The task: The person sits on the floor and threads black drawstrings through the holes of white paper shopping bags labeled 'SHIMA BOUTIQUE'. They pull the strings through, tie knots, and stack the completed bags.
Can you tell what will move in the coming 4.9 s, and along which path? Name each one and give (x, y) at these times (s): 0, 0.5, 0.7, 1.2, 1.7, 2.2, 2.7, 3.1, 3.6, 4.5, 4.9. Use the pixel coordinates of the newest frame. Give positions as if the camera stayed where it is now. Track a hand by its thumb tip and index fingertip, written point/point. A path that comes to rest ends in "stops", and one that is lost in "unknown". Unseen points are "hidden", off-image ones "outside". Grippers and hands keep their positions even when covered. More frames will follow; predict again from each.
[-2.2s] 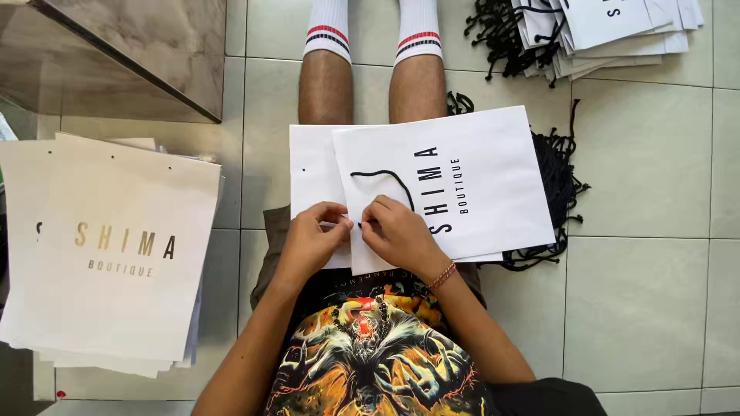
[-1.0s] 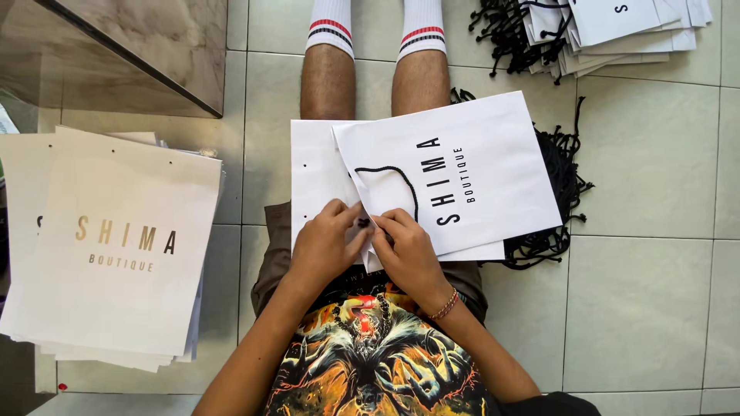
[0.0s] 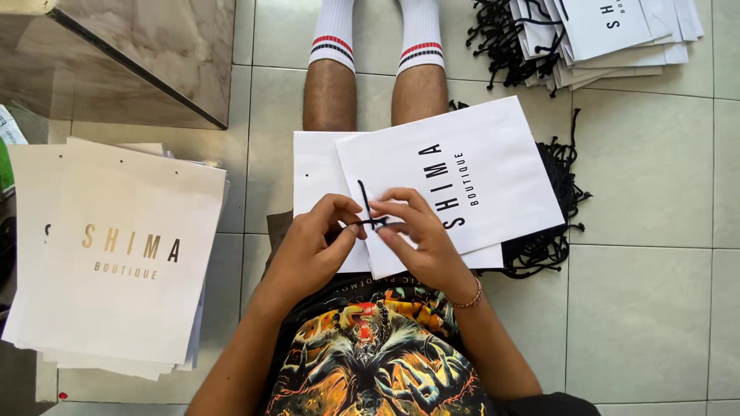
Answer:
white SHIMA paper bag: (451, 185) (451, 184) (453, 184) (454, 184) (452, 183) (448, 185) (490, 198) (403, 207) (403, 207) (435, 213) (435, 213)
black drawstring cord: (369, 213) (373, 212) (374, 211) (379, 217) (381, 224) (313, 167) stops
black drawstring cord: hidden hidden hidden hidden hidden hidden hidden hidden (540, 206) (455, 207) (449, 207)
left hand: (354, 228)/(360, 210) (365, 215)/(364, 214) (377, 228)/(375, 226) (370, 235)/(374, 231) (387, 250)/(386, 239) (364, 229)/(331, 172) (309, 191)/(325, 181) (317, 208)/(305, 196) (316, 216)/(303, 192) (380, 218)/(377, 208) (367, 222)/(352, 196)
right hand: (381, 232)/(369, 204) (381, 232)/(371, 226) (375, 226)/(366, 217) (379, 230)/(373, 225) (392, 234)/(386, 231) (452, 170)/(467, 152) (576, 166)/(586, 160) (493, 218)/(495, 201) (532, 209)/(547, 204) (388, 217)/(382, 209) (372, 225)/(370, 221)

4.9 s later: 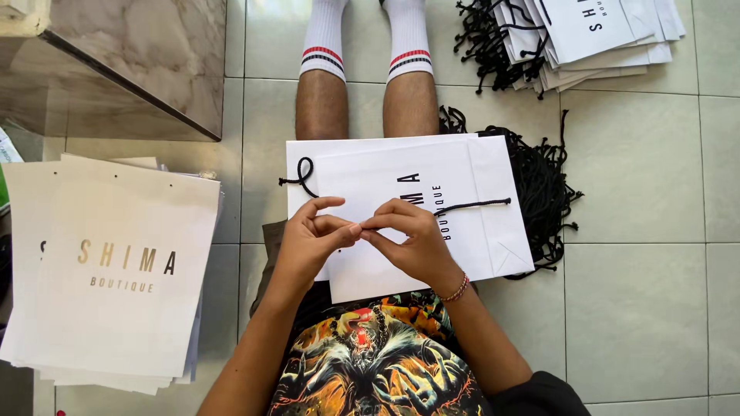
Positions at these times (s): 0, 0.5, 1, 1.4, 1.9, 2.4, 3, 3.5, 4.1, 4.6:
black drawstring cord: (439, 211) (437, 210) (432, 212) (431, 216) (425, 215) (331, 217) (355, 208) (358, 212) (357, 216) (352, 207)
left hand: (359, 228)/(344, 203) (327, 213)/(318, 196) (325, 205)/(326, 196) (336, 206)/(336, 199) (333, 212)/(331, 213) (286, 195)/(289, 203) (349, 199)/(349, 199) (349, 214)/(352, 216) (360, 224)/(357, 214) (353, 210)/(353, 204)
right hand: (364, 231)/(362, 227) (343, 199)/(346, 201) (339, 201)/(341, 199) (347, 213)/(340, 208) (360, 211)/(349, 200) (352, 219)/(345, 203) (362, 212)/(349, 204) (357, 211)/(358, 220) (369, 208)/(366, 210) (360, 207)/(356, 196)

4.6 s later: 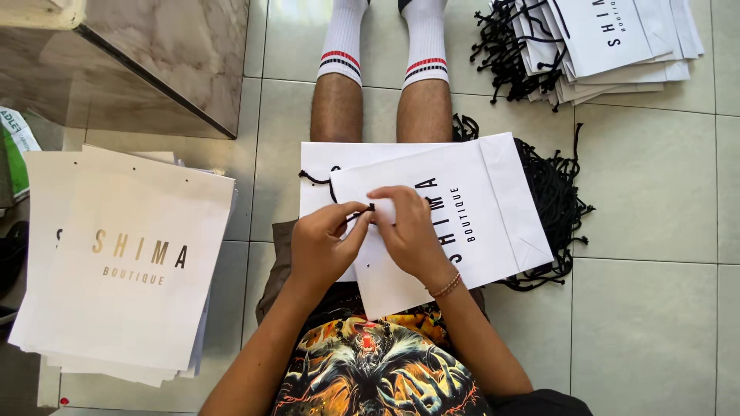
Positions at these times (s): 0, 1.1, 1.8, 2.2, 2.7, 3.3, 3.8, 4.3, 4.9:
white SHIMA paper bag: (441, 222) (441, 216) (441, 217) (440, 213) (441, 211) (445, 203) stops
black drawstring cord: (367, 210) (386, 207) (418, 206) (417, 205) (409, 209) (410, 205) (346, 252) (367, 226) (375, 231)
left hand: (368, 213)/(368, 208) (378, 230)/(378, 223) (350, 241)/(343, 231) (352, 247)/(349, 238) (361, 253)/(358, 242) (368, 254)/(364, 238) (317, 223)/(338, 230) (360, 227)/(354, 208) (371, 241)/(375, 240)
right hand: (373, 210)/(371, 200) (386, 233)/(382, 219) (371, 241)/(370, 244) (366, 251)/(369, 252) (368, 255)/(362, 252) (377, 248)/(372, 242) (360, 263)/(357, 222) (374, 247)/(360, 249) (380, 236)/(379, 241)

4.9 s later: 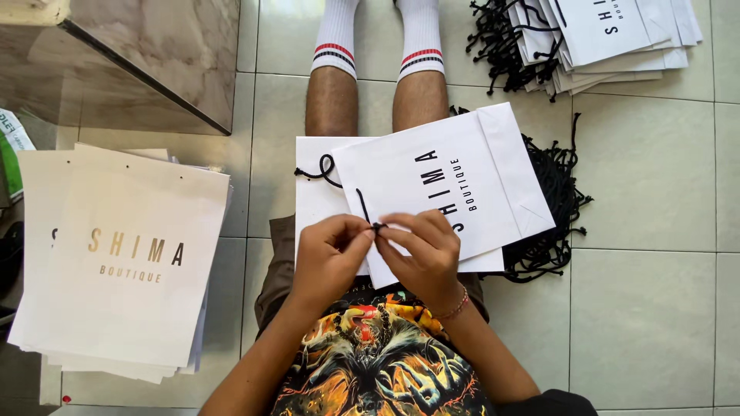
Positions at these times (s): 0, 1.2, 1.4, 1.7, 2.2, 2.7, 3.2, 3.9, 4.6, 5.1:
white SHIMA paper bag: (442, 192) (446, 192) (440, 195) (440, 191) (441, 182) (424, 178) (545, 102) (612, 26) stops
white SHIMA paper bag: (320, 191) (320, 191) (320, 191) (320, 191) (320, 191) (320, 191) (320, 191) (425, 205) (463, 215) (444, 213)
black drawstring cord: (372, 223) (368, 223) (365, 226) (346, 244) (377, 247) (563, 23) stops
black drawstring cord: hidden hidden hidden hidden hidden hidden hidden (518, 191) (430, 202) (416, 208)
left hand: (368, 233)/(372, 232) (347, 217)/(341, 194) (352, 209)/(349, 199) (335, 203)/(333, 199) (376, 236)/(373, 234) (344, 205)/(349, 208) (349, 198)/(359, 195) (332, 212)/(301, 184) (363, 212)/(367, 198) (356, 220)/(357, 212)
right hand: (378, 228)/(377, 232) (380, 245)/(375, 217) (383, 248)/(366, 237) (391, 244)/(375, 234) (385, 243)/(384, 239) (376, 277)/(379, 297) (553, 171)/(619, 132) (516, 193)/(518, 190) (398, 221)/(392, 217) (419, 213)/(415, 205)

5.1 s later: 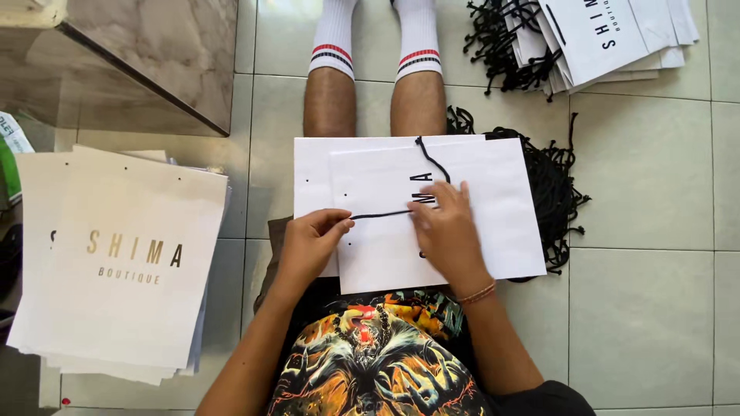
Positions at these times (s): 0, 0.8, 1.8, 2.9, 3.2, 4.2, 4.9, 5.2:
black drawstring cord: (410, 210) (386, 202) (404, 177) (408, 179) (359, 208) (366, 212) (370, 212) (360, 214)
left hand: (350, 223)/(351, 214) (363, 233)/(353, 218) (336, 205)/(329, 192) (339, 207)/(339, 210) (325, 197)/(334, 191) (360, 210)/(364, 211) (372, 214)/(372, 210) (357, 207)/(354, 198)
right hand: (414, 215)/(409, 207) (363, 242)/(356, 220) (350, 190)/(352, 190) (369, 208)/(359, 198) (358, 211)/(353, 177) (372, 208)/(372, 213) (381, 206)/(376, 209) (356, 223)/(361, 201)

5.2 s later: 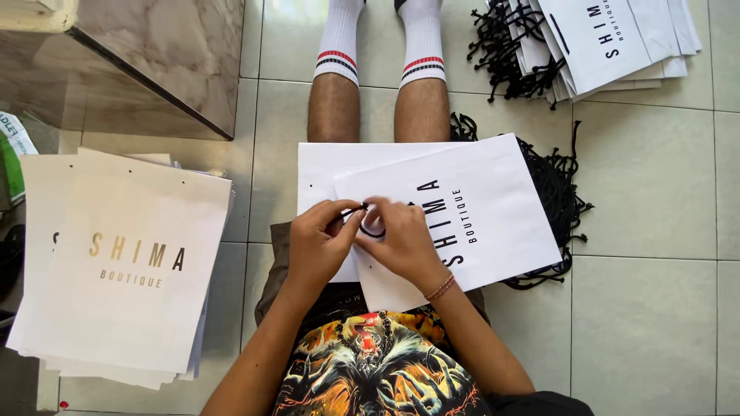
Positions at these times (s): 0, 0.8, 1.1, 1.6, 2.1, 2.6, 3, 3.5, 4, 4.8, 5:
white SHIMA paper bag: (446, 222) (443, 209) (443, 209) (443, 209) (440, 206) (443, 203) (445, 202) (448, 198) stops
black drawstring cord: (365, 220) (398, 195) (396, 199) (396, 191) (393, 188) (396, 188) (396, 192) (398, 190) (371, 218) (374, 221) (373, 226)
left hand: (363, 212)/(360, 204) (364, 209)/(386, 216) (380, 230)/(379, 220) (362, 239)/(354, 218) (346, 238)/(348, 225) (355, 238)/(357, 228) (361, 236)/(359, 238) (355, 238)/(358, 245) (360, 234)/(373, 231) (368, 232)/(374, 234) (370, 246)/(372, 240)
right hand: (361, 228)/(366, 206) (378, 240)/(378, 230) (386, 238)/(383, 219) (370, 236)/(365, 234) (363, 231)/(366, 234) (368, 241)/(363, 235) (372, 245)/(366, 233) (376, 246)/(365, 226) (380, 236)/(379, 223) (378, 226)/(376, 235) (385, 238)/(376, 230)

